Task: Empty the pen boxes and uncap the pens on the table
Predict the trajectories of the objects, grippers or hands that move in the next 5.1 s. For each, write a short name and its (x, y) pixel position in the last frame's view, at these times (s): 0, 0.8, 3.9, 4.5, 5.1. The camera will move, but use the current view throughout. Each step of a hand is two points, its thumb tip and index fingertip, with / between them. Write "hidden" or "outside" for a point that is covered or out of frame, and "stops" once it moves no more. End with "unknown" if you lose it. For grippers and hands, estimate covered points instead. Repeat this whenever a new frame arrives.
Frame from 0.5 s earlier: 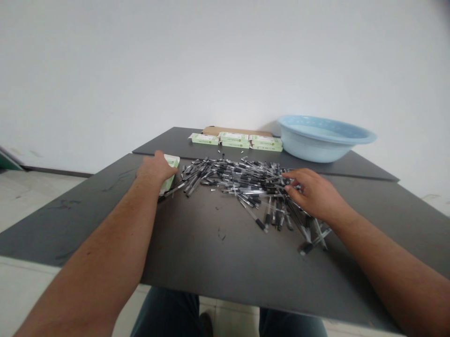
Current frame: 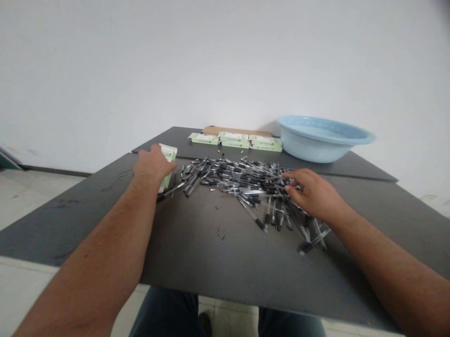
green and white pen box: (167, 167) (168, 142) (242, 179) (247, 180) (258, 188)
left hand: (176, 163)/(158, 150) (171, 138)/(155, 115) (239, 175)/(231, 157) (237, 170)/(231, 160) (219, 153)/(241, 169)
right hand: (288, 186)/(281, 177) (287, 186)/(282, 177) (329, 246)/(274, 203) (265, 196)/(262, 174) (277, 181)/(275, 168)

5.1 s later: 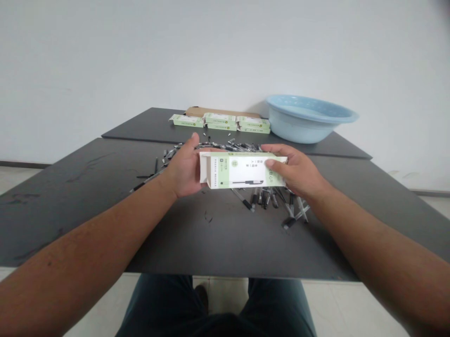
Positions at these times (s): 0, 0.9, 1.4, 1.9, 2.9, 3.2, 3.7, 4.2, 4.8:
green and white pen box: (244, 170) (230, 163) (215, 154) (215, 157) (214, 156) (214, 156) (214, 154) (217, 154) (219, 155)
left hand: (200, 134)/(226, 151) (219, 149)/(242, 161) (199, 130)/(226, 139) (202, 132)/(223, 137) (216, 138)/(224, 136) (220, 140)/(226, 141) (221, 144)/(225, 134) (221, 145)/(228, 135) (223, 145)/(231, 140)
right hand: (263, 162)/(261, 149) (263, 160)/(278, 132) (241, 197)/(238, 181) (240, 197)/(230, 179) (240, 189)/(236, 180) (241, 189)/(235, 181) (242, 188)/(238, 184) (243, 189)/(237, 187) (241, 191)/(234, 190)

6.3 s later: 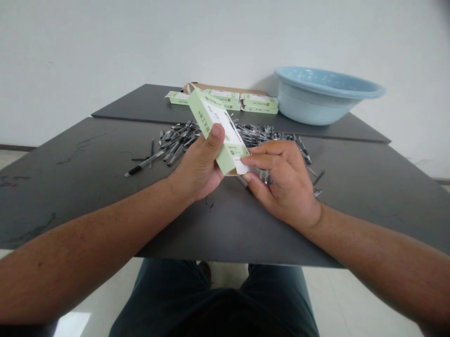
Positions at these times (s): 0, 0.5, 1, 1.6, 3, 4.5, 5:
green and white pen box: (219, 132) (223, 134) (237, 136) (249, 126) (177, 92) (185, 91) (185, 91)
left hand: (227, 120)/(227, 112) (230, 119)/(240, 114) (233, 133)/(251, 133) (245, 163)/(254, 137) (258, 204)/(260, 197) (230, 170)/(237, 175) (231, 168)/(237, 172)
right hand: (247, 175)/(243, 164) (247, 174)/(240, 163) (236, 186)/(241, 147) (242, 177)/(254, 134) (189, 102)/(191, 93) (301, 144)/(294, 146) (301, 145)/(296, 144)

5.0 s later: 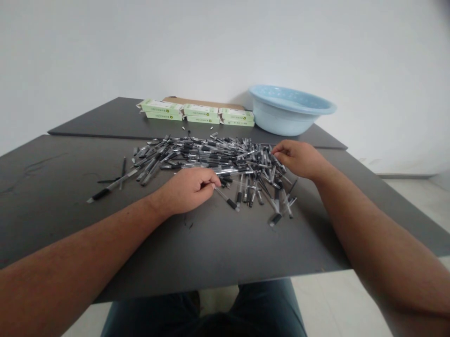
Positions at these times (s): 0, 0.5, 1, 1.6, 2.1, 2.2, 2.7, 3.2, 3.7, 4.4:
clear pen with black grip: (224, 172) (227, 172) (224, 173) (228, 172) (231, 172) (232, 172) (278, 144) (265, 159) (254, 170) (243, 183)
left hand: (212, 184)/(218, 188) (205, 171)/(211, 170) (204, 171)/(211, 170) (203, 169)/(211, 168) (205, 173)/(212, 171) (207, 176)/(214, 174) (212, 188)/(225, 181) (212, 190)/(225, 183) (211, 190)/(223, 184) (213, 188)/(218, 189)
right hand: (276, 156)/(272, 155) (257, 171)/(253, 168) (243, 185)/(237, 180) (254, 170)/(245, 166) (257, 173)/(250, 171) (256, 173)/(249, 172) (275, 153)/(271, 150) (263, 165)/(258, 164) (252, 173)/(247, 173) (241, 187)/(235, 184)

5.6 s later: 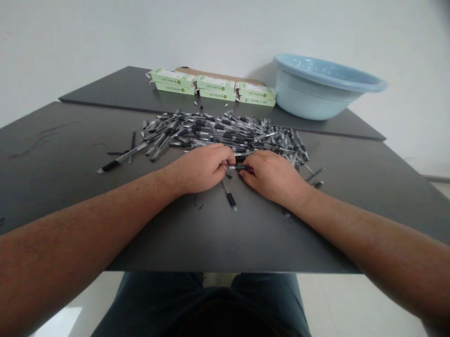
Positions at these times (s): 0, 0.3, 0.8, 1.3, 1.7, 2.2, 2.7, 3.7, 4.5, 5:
clear pen with black grip: (240, 167) (240, 166) (241, 165) (244, 163) (243, 162) (245, 161) (245, 161) (237, 154) (247, 131) (250, 141)
left hand: (221, 166)/(231, 166) (221, 166)/(230, 166) (223, 166)/(231, 166) (223, 166)/(231, 166) (223, 166)/(231, 166) (223, 166)/(231, 166) (222, 166)/(231, 166) (239, 163)/(244, 152) (217, 140)/(228, 136) (220, 145)/(224, 142)
right hand: (243, 171)/(246, 171) (246, 168)/(248, 171) (246, 167)/(247, 169) (252, 167)/(254, 169) (250, 165)/(253, 166) (254, 164)/(256, 166) (255, 164)/(257, 168) (261, 167)/(264, 173) (283, 140)/(271, 132) (281, 143)/(271, 140)

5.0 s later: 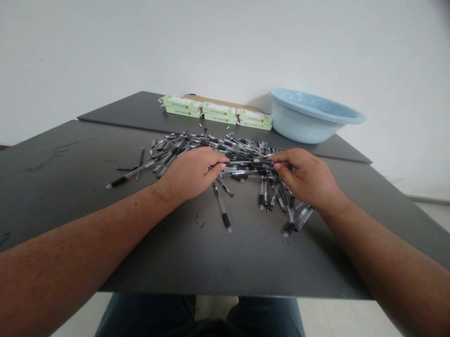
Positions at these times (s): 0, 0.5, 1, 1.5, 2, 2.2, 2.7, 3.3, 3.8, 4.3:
clear pen with black grip: (250, 162) (248, 165) (248, 166) (244, 174) (243, 174) (244, 174) (244, 181) (243, 181) (248, 174) (246, 173)
left hand: (223, 164)/(227, 162) (224, 166)/(227, 164) (224, 166)/(227, 164) (231, 178)/(235, 173) (229, 178)/(230, 173) (226, 174)/(226, 176) (233, 183)/(233, 184) (230, 181)/(229, 184) (197, 141)/(202, 136) (185, 165)/(188, 167)
right hand: (277, 165)/(269, 161) (275, 166)/(266, 164) (274, 168)/(266, 165) (264, 177)/(255, 175) (264, 180)/(257, 179) (265, 179)/(259, 177) (261, 184)/(255, 183) (260, 186)/(254, 185) (263, 177)/(261, 176) (266, 175)/(264, 173)

